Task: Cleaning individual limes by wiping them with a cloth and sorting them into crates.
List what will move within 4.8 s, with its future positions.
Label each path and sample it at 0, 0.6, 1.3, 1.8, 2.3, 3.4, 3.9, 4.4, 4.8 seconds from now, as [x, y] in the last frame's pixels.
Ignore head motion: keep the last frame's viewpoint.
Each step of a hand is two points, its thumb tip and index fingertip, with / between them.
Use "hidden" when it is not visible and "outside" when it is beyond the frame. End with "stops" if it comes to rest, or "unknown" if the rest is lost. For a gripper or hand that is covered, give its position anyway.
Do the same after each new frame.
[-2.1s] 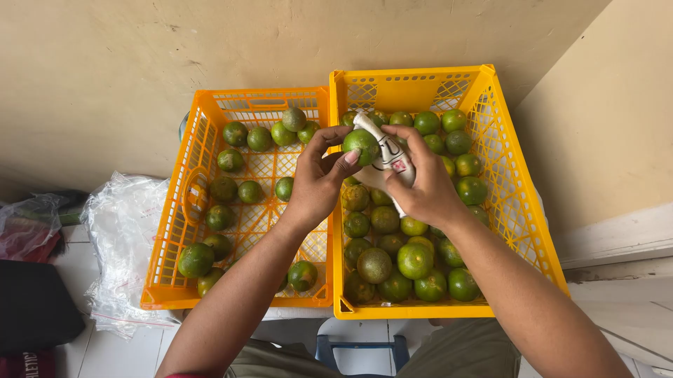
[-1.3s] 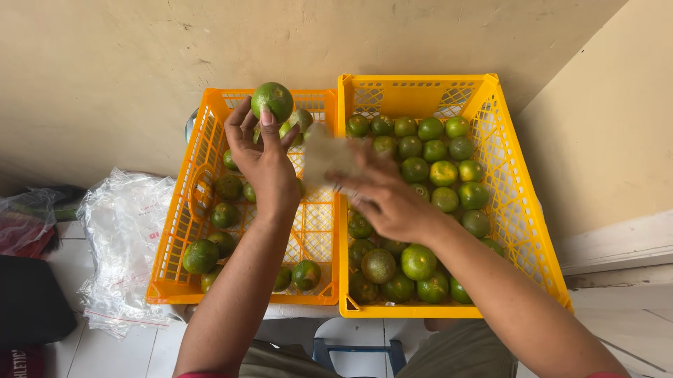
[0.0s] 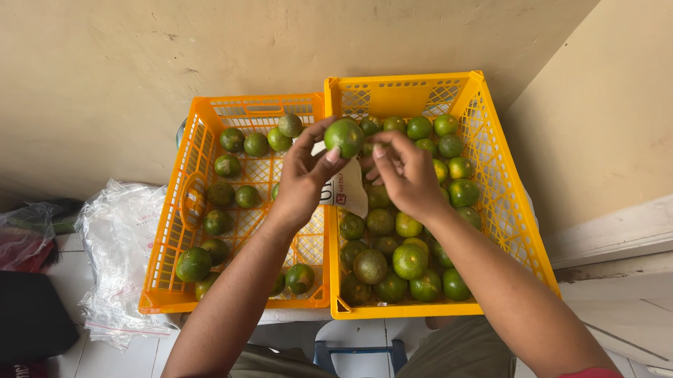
green lime: [344, 138] [393, 173] [445, 260] [442, 257] stops
white printed cloth: [345, 189] [345, 189] [345, 189] [345, 189] [345, 189] [345, 189] [300, 171] [379, 155] [388, 160]
green lime: [278, 192] [278, 192] [278, 192] [278, 192] [278, 192] [256, 188] [255, 173] [310, 154] [371, 131]
left hand: [339, 147]/[337, 119] [386, 194]/[372, 160] [405, 276]/[413, 259] [403, 275]/[412, 250] [360, 218]/[364, 200] [266, 210]/[256, 177] [274, 191]/[254, 160] [297, 140]/[313, 142] [353, 123]/[367, 120]
right hand: [377, 154]/[365, 147] [388, 176]/[391, 150] [443, 274]/[439, 247] [434, 267]/[432, 241] [388, 228]/[382, 207] [255, 199]/[256, 167] [313, 210]/[311, 177] [407, 124]/[404, 122] [420, 124]/[398, 116]

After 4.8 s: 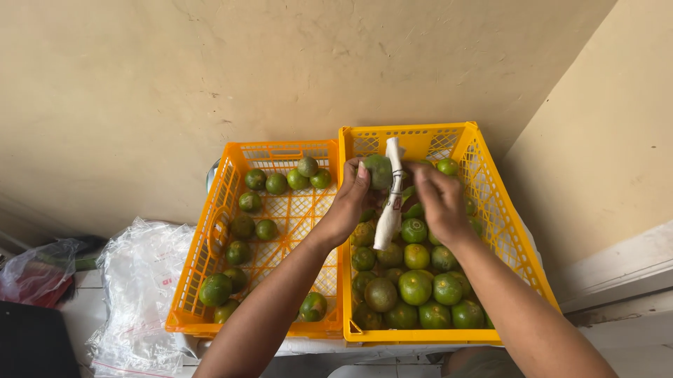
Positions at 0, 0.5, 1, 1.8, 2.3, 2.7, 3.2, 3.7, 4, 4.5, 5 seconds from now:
white printed cloth: [391, 195] [390, 204] [388, 214] [386, 218] [379, 210] [379, 201] [379, 206] [378, 206] [384, 217] [385, 216] [382, 222]
green lime: [377, 173] [377, 191] [377, 188] [374, 188] [372, 186] [370, 193] [367, 185] [368, 185] [377, 185] stops
left hand: [362, 166]/[374, 165] [369, 190]/[375, 178] [377, 192]/[370, 174] [375, 194]/[373, 169] [373, 188]/[373, 173] [359, 185]/[370, 182] [352, 181]/[361, 168] [355, 185]/[363, 170] [381, 198]/[368, 162] [377, 194]/[364, 162] [370, 189]/[368, 166]
right hand: [417, 167]/[399, 161] [398, 182]/[377, 163] [391, 185]/[380, 163] [394, 191]/[380, 169] [386, 195]/[378, 167] [373, 202]/[366, 181] [379, 201]/[376, 173] [379, 199]/[374, 173] [398, 186]/[384, 163] stops

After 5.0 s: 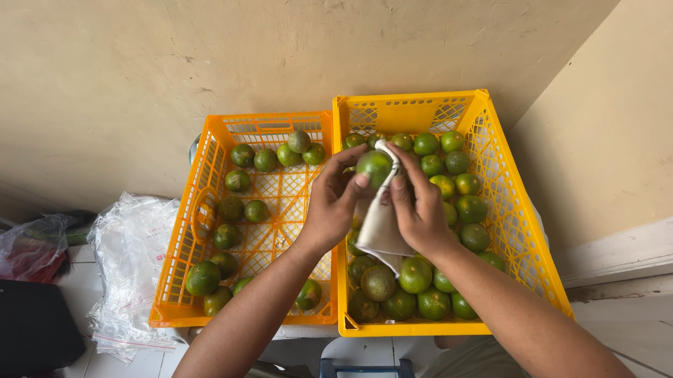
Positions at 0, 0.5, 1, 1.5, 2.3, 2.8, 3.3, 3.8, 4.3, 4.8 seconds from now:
white printed cloth: [382, 212] [375, 208] [380, 192] [379, 197] [384, 208] [379, 209] [375, 207] [376, 211] [388, 210] [373, 200]
left hand: [368, 175]/[366, 147] [363, 173]/[359, 148] [357, 172]/[364, 154] [355, 167]/[368, 147] [369, 176]/[373, 146] [377, 186]/[373, 155] [375, 181]/[372, 152] [372, 177]/[371, 161] [379, 186]/[372, 161] [351, 169]/[363, 157]
right hand: [397, 178]/[387, 145] [384, 185]/[378, 150] [381, 185]/[377, 155] [378, 187]/[380, 154] [402, 171]/[394, 147] [387, 182]/[386, 145] [381, 183]/[383, 146] [387, 179]/[380, 153] [403, 169]/[388, 153] [370, 196]/[363, 158]

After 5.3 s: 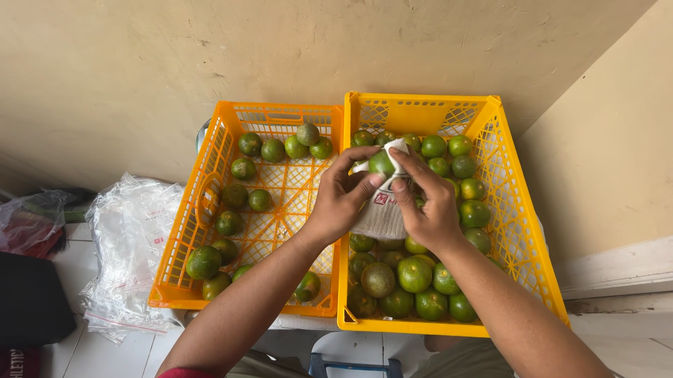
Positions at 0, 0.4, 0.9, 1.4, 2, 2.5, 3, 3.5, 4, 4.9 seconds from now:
left hand: [381, 176]/[379, 149] [374, 169]/[373, 142] [377, 175]/[374, 146] [384, 183]/[377, 146] [386, 183]/[380, 142] [386, 185]/[389, 158] [386, 184]/[390, 154] [382, 179]/[383, 144] [387, 183]/[386, 146] [363, 164]/[376, 157]
right hand: [397, 181]/[390, 147] [395, 179]/[395, 146] [409, 175]/[398, 149] [413, 174]/[400, 144] [413, 170]/[398, 141] [417, 172]/[401, 142] [412, 173]/[401, 143] [406, 176]/[398, 144] [401, 180]/[398, 146] [380, 183]/[374, 153]

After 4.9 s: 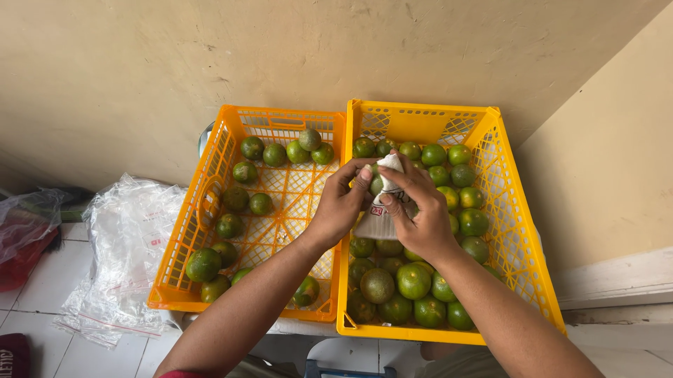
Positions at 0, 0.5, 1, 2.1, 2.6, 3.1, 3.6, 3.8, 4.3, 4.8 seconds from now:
white printed cloth: [382, 205] [382, 206] [384, 202] [383, 204] [386, 205] [395, 218] [392, 217] [386, 211] [385, 218] [390, 214]
left hand: [366, 169]/[379, 163] [366, 170]/[372, 160] [375, 173]/[379, 152] [362, 171]/[370, 161] [370, 174]/[373, 154] [384, 185]/[385, 157] [378, 182]/[379, 158] [367, 171]/[374, 157] [362, 166]/[371, 161] [383, 185]/[377, 156]
right hand: [384, 189]/[379, 159] [387, 191]/[384, 159] [391, 187]/[387, 155] [383, 194]/[383, 160] [389, 191]/[388, 157] [415, 179]/[397, 149] [410, 182]/[397, 151] [394, 187]/[391, 155] [394, 188]/[395, 163] [404, 187]/[400, 153]

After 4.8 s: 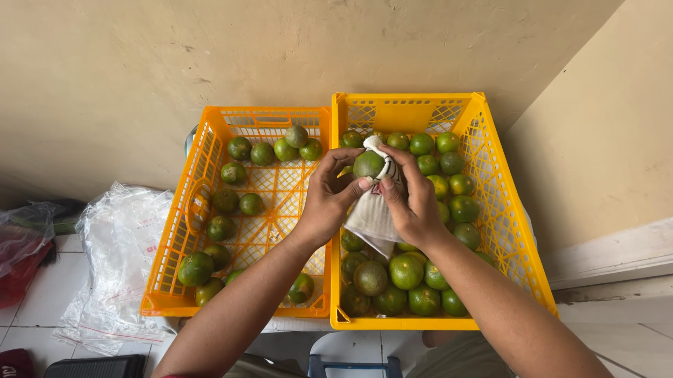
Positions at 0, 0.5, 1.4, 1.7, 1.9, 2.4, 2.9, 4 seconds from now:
left hand: [367, 177]/[360, 149] [362, 173]/[366, 147] [371, 180]/[373, 152] [348, 165]/[357, 160] [374, 183]/[375, 153] [374, 182]/[374, 151] [371, 177]/[372, 144] [358, 168]/[363, 150]
right hand: [386, 178]/[381, 145] [382, 174]/[374, 143] [402, 168]/[380, 148] [374, 181]/[362, 157] [400, 168]/[383, 146] [396, 172]/[381, 146] [386, 173]/[379, 143] [378, 184]/[377, 144]

